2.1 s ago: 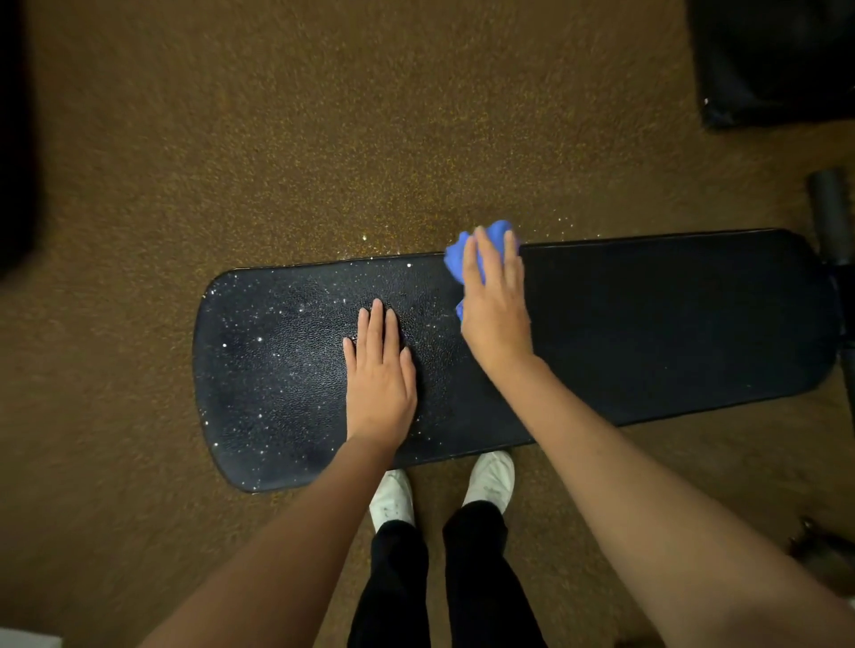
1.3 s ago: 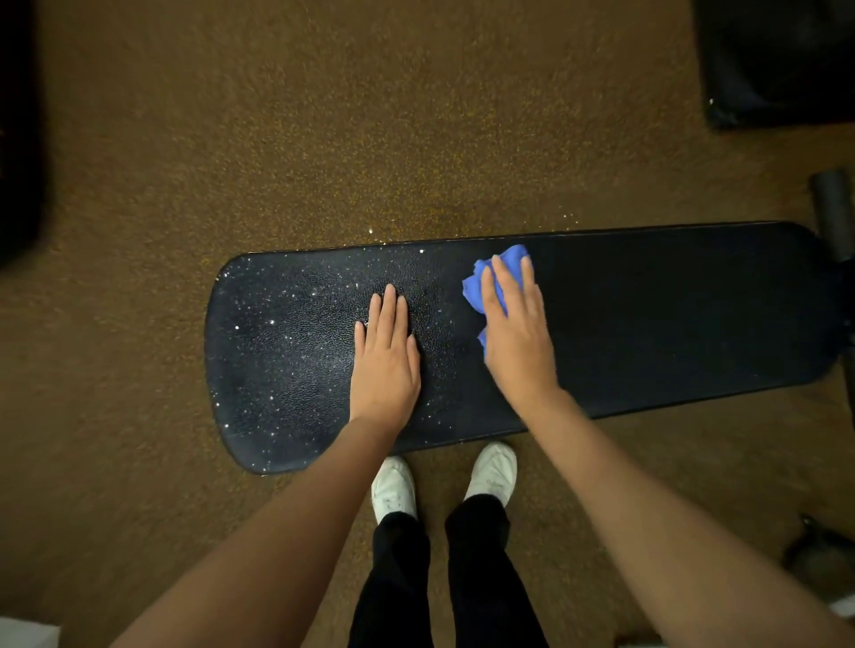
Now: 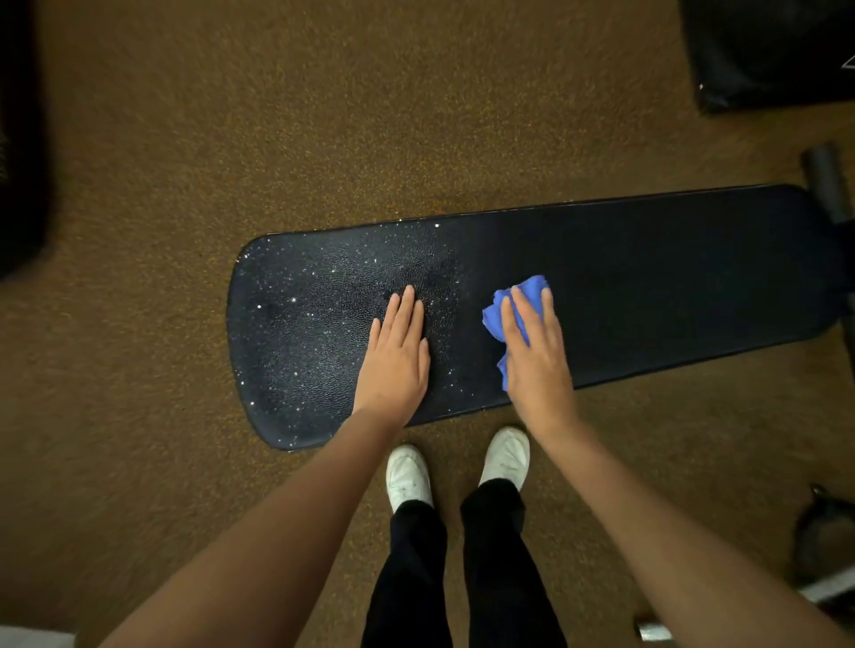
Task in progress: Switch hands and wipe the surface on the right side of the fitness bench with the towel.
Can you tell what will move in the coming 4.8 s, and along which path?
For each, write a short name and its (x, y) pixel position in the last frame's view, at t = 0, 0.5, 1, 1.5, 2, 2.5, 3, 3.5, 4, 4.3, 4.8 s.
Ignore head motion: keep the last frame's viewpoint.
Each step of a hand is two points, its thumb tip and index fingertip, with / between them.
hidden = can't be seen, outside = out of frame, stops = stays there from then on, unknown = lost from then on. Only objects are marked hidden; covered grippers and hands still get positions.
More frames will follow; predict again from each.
blue towel: (517, 317) (520, 347) (532, 353) (468, 373) (478, 382) (567, 360) (538, 327) (602, 330) (524, 312) (596, 289) (521, 250)
left hand: (425, 335)/(417, 298) (424, 338)/(415, 300) (428, 340)/(417, 300) (427, 334)/(416, 300) (429, 339)/(416, 300) (440, 335)/(415, 299) (454, 332)/(414, 299) (457, 320)/(415, 296) (453, 318)/(415, 295) (456, 319)/(415, 295) (445, 319)/(411, 291)
right hand: (516, 358)/(512, 300) (504, 394)/(514, 330) (529, 400)/(530, 337) (474, 420)/(464, 357) (487, 434)/(470, 371) (565, 407)/(562, 343) (544, 375)/(535, 314) (596, 374)/(594, 317) (531, 358)/(516, 298) (566, 336)/(584, 268) (498, 302)/(506, 236)

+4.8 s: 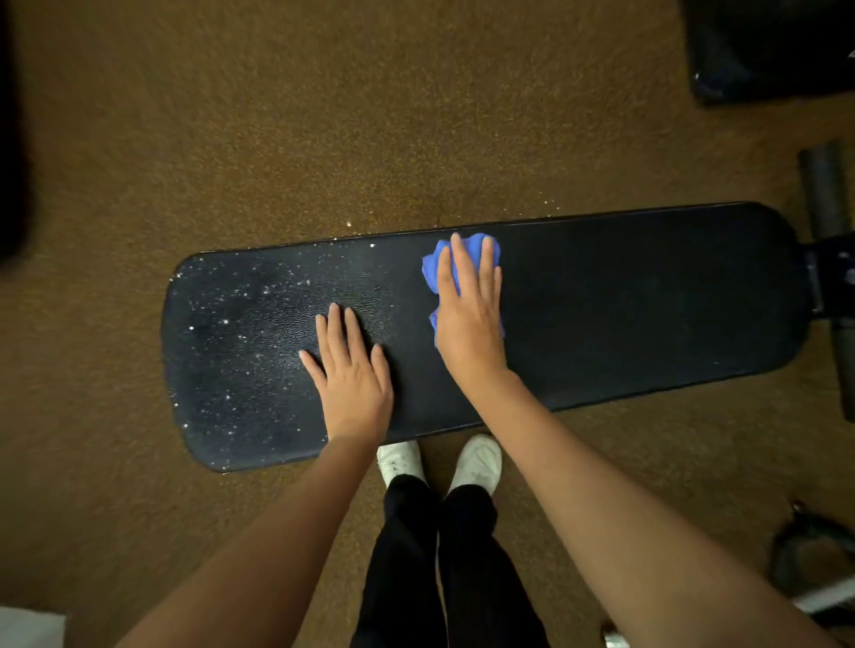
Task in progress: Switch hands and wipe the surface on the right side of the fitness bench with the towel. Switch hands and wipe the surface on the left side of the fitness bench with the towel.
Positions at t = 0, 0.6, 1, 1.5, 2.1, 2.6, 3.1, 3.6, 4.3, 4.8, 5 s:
blue towel: (462, 271) (399, 239) (372, 256) (329, 250) (386, 256) (343, 258) (371, 286) (377, 304) (380, 302) (382, 340) (374, 373)
left hand: (375, 345)/(347, 312) (332, 327)/(315, 292) (404, 264)/(385, 236) (352, 255)/(340, 233) (405, 267)/(405, 231) (380, 266)/(371, 236) (387, 302)/(399, 269) (387, 323)/(404, 292) (401, 317)/(411, 286) (401, 356)/(410, 321) (385, 389)/(401, 356)
right hand: (439, 324)/(445, 256) (380, 297)/(385, 231) (465, 327)/(476, 275) (437, 333)/(465, 281) (428, 337)/(462, 282) (427, 340)/(463, 282) (433, 340)/(465, 285) (438, 366)/(467, 304) (439, 356)/(464, 307) (442, 366)/(464, 316) (440, 376)/(461, 326)

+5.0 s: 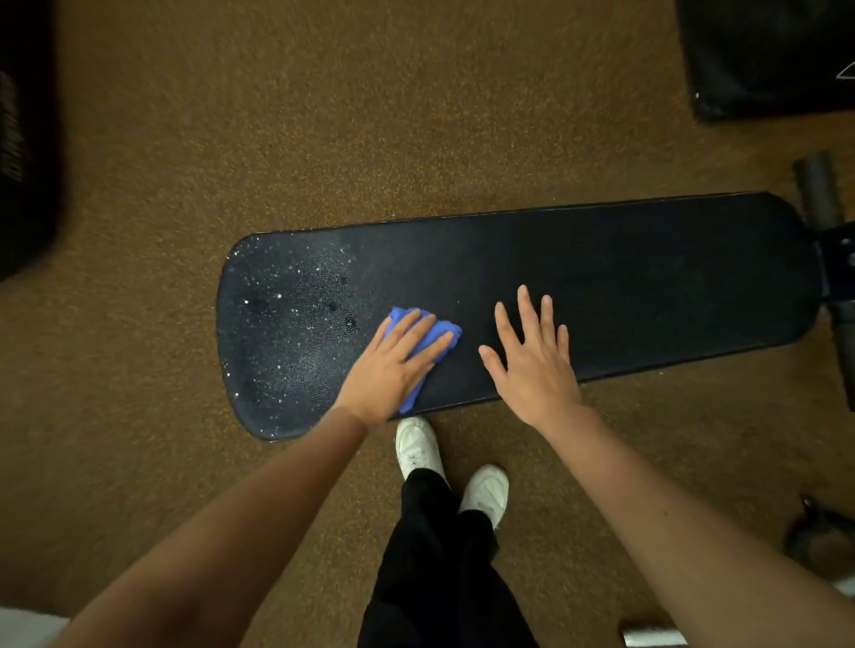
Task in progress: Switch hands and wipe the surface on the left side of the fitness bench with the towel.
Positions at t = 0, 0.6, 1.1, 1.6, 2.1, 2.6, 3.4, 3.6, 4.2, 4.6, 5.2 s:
blue towel: (419, 343) (391, 326) (382, 315) (380, 335) (383, 344) (374, 351) (367, 375) (355, 335) (362, 324) (349, 281) (360, 257)
left hand: (430, 359)/(445, 328) (411, 330)/(408, 300) (401, 319)/(398, 289) (403, 340)/(399, 310) (407, 347)/(399, 318) (396, 356)/(388, 325) (386, 380)/(382, 347) (374, 336)/(364, 306) (379, 329)/(373, 300) (366, 287)/(358, 255) (375, 271)/(376, 233)
right hand: (484, 344)/(501, 300) (500, 355)/(517, 311) (485, 361)/(500, 314) (462, 366)/(471, 318) (459, 375)/(467, 330) (442, 379)/(450, 331) (439, 378)/(448, 330) (437, 377)/(448, 331) (433, 375)/(444, 327) (431, 372)/(444, 325) (421, 338)/(439, 297)

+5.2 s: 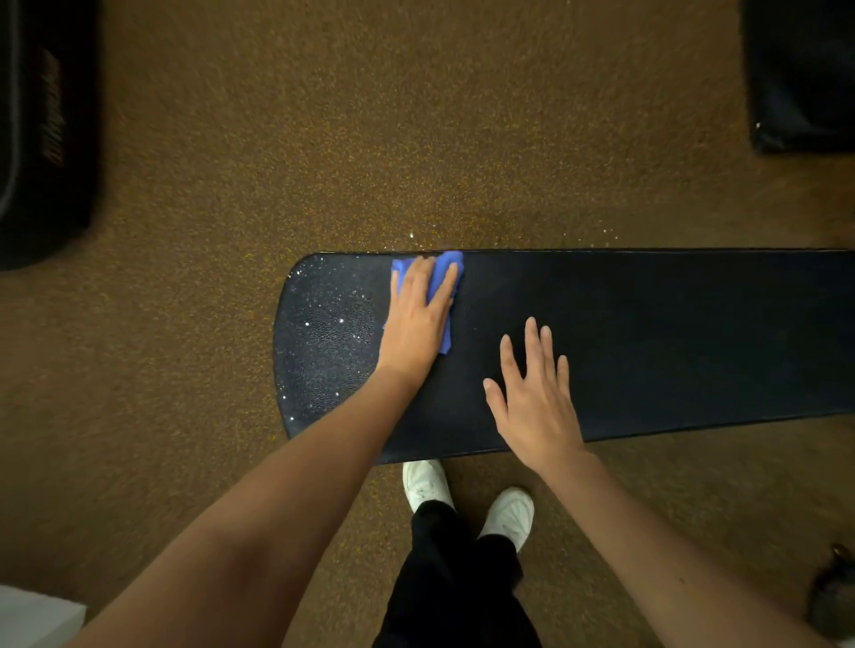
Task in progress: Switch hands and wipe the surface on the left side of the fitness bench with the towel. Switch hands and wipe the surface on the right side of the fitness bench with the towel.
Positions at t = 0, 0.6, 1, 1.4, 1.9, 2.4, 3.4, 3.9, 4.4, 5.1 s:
blue towel: (427, 287) (470, 280) (445, 260) (426, 259) (412, 260) (422, 265) (402, 278) (406, 292) (394, 274) (387, 266)
left hand: (442, 302)/(447, 264) (477, 296)/(490, 257) (459, 267)/(464, 235) (439, 260)/(443, 237) (420, 263)/(425, 237) (442, 267)/(444, 243) (421, 291)/(414, 252) (330, 342)/(314, 320) (298, 359)/(271, 338) (321, 368)/(298, 355)
right hand: (489, 379)/(508, 335) (487, 376)/(506, 333) (485, 377)/(507, 335) (483, 376)/(506, 333) (482, 375)/(505, 333) (480, 371)/(505, 332) (479, 369)/(506, 325) (383, 363)/(385, 293) (404, 323)/(381, 279) (375, 297)/(366, 252)

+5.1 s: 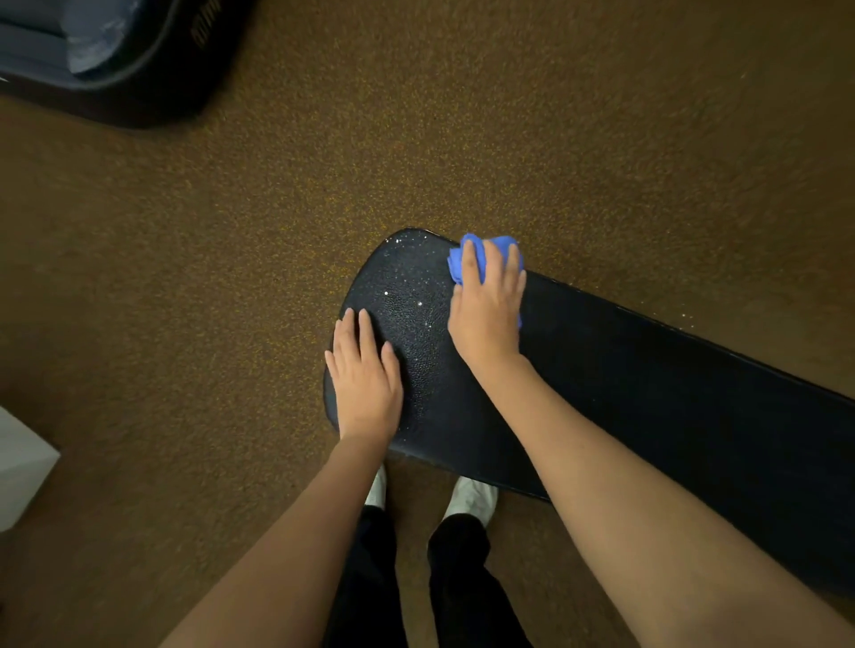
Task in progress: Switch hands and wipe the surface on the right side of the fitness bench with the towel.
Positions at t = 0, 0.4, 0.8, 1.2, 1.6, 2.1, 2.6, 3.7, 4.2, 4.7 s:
blue towel: (485, 269) (462, 266) (457, 264) (414, 247) (408, 241) (410, 245) (416, 240) (395, 252) (468, 282) (470, 307)
left hand: (386, 342)/(364, 318) (373, 332)/(353, 312) (361, 325)/(340, 298) (362, 329)/(341, 302) (359, 331)/(341, 303) (358, 332)/(342, 302) (358, 332)/(340, 302) (359, 334)/(341, 305) (364, 335)/(344, 306) (367, 337)/(344, 310)
right hand: (460, 294)/(470, 247) (459, 296)/(461, 253) (451, 289)/(455, 245) (415, 274)/(410, 233) (417, 271)/(397, 229) (435, 267)/(407, 234) (434, 255)/(417, 226) (414, 288)/(383, 255) (475, 324)/(459, 280) (472, 350)/(460, 300)

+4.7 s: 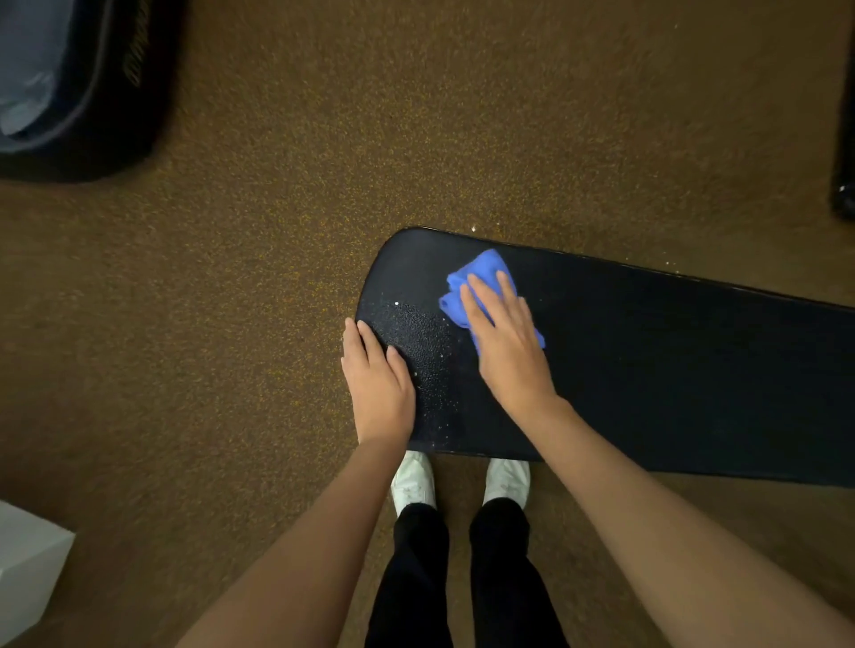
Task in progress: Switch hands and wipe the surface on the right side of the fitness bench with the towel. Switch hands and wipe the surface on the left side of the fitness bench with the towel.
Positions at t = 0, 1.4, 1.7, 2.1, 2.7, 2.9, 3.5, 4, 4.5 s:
blue towel: (482, 294) (523, 274) (535, 278) (540, 343) (522, 336) (486, 320) (435, 330) (431, 332) (426, 317)
left hand: (389, 344)/(358, 322) (412, 380)/(392, 350) (411, 383)/(391, 352) (413, 385)/(393, 354) (409, 380)/(386, 348) (396, 383)/(375, 345) (481, 346)/(441, 313) (456, 348)/(442, 307) (439, 344)/(438, 291)
right hand: (492, 336)/(471, 289) (516, 314)/(509, 258) (537, 318)/(527, 265) (546, 387)/(532, 333) (512, 383)/(508, 325) (474, 360)/(471, 306) (518, 357)/(517, 306) (498, 359)/(499, 311) (498, 365)/(500, 314)

